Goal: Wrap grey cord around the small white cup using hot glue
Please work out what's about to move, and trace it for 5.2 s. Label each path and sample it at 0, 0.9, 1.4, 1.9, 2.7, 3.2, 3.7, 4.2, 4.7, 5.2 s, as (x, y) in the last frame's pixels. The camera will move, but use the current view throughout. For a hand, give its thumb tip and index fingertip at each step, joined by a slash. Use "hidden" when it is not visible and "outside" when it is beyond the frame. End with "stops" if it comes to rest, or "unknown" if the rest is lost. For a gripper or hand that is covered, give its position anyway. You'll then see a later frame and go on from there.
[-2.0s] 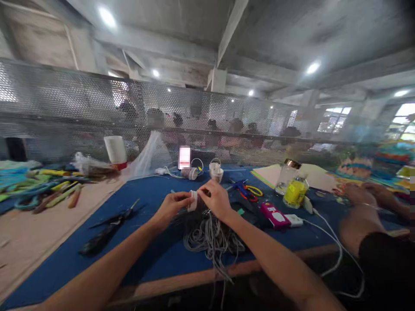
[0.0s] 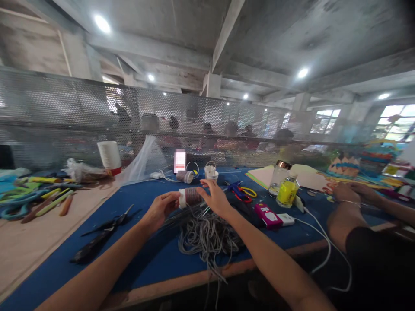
blue hot glue gun: (234, 187) (234, 185) (221, 170) (206, 186) (205, 194) stops
right hand: (200, 189)/(201, 181) (239, 186)/(242, 183) (221, 178)/(221, 179) (203, 196)/(205, 199) (201, 203)/(206, 200) stops

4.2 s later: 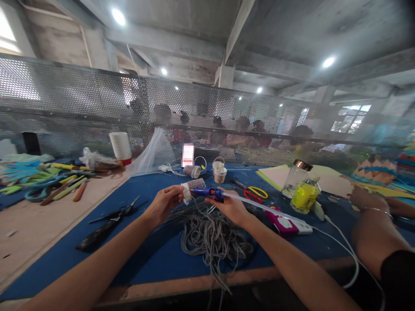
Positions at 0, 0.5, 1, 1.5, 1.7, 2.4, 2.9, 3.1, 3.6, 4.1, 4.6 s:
blue hot glue gun: (211, 194) (210, 194) (210, 194) (210, 195) (210, 195) (211, 194) (212, 191) (213, 188) (245, 169) (248, 179) (245, 186)
right hand: (208, 201)/(214, 198) (208, 201)/(214, 199) (208, 201)/(214, 199) (209, 201)/(214, 199) (208, 202)/(214, 199) (209, 201)/(214, 198) (210, 199)/(213, 198) (209, 197)/(210, 195) (243, 175)/(246, 170) (252, 189)/(254, 181) (252, 191)/(253, 186)

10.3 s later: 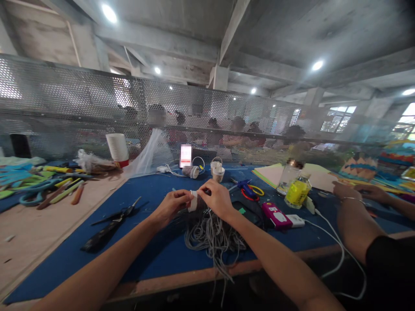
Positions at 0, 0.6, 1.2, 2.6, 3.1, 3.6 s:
blue hot glue gun: (244, 185) (244, 185) (244, 185) hidden (242, 185) (247, 167)
right hand: (200, 191)/(201, 193) (200, 191)/(201, 193) (199, 191)/(200, 192) (239, 183)/(244, 179) (248, 187)/(249, 185) (243, 172)/(245, 171)

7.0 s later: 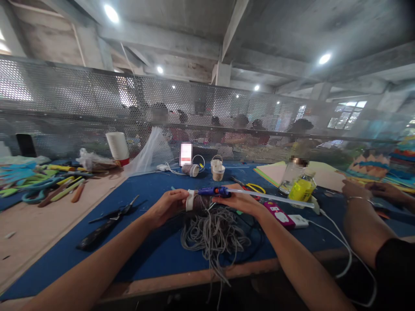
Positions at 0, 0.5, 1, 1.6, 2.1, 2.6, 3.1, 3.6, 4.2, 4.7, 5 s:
blue hot glue gun: (216, 192) (210, 188) (206, 192) (208, 187) (208, 186) stops
left hand: (189, 195)/(191, 197) (191, 195)/(192, 199) (194, 197)/(195, 201) (199, 201)/(199, 204) stops
right hand: (216, 200)/(222, 202) (205, 200)/(210, 193) (207, 200)/(209, 193) (207, 197)/(209, 191) (207, 195)/(208, 188) stops

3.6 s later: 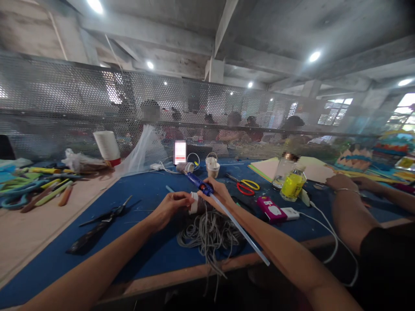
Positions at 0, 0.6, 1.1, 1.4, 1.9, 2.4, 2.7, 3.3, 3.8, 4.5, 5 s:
small white cup wrapped in grey cord: (197, 204) (197, 204) (198, 203) (198, 203) (198, 203) (198, 203) (198, 203) (200, 204) (197, 197) (194, 190) (185, 182)
blue hot glue gun: (201, 184) (201, 183) (202, 182) (203, 182) (203, 180) (203, 181) (203, 181) (208, 179) (217, 170) (212, 175) (204, 185)
left hand: (194, 200)/(195, 202) (194, 200)/(194, 204) (194, 200)/(194, 203) (194, 200)/(194, 203) (194, 200)/(195, 204) (194, 199)/(193, 203) (194, 200)/(193, 203) (193, 199)/(192, 202) (188, 194)/(189, 196) (184, 191)/(185, 191) (180, 187)/(181, 186)
right hand: (202, 193)/(203, 187) (201, 193)/(203, 188) (200, 192)/(204, 187) (200, 191)/(203, 188) (200, 192)/(203, 187) (201, 191)/(203, 186) (201, 190)/(203, 186) (202, 184)/(204, 183) (210, 177)/(209, 178) (206, 182)/(207, 181) (201, 192)/(202, 193)

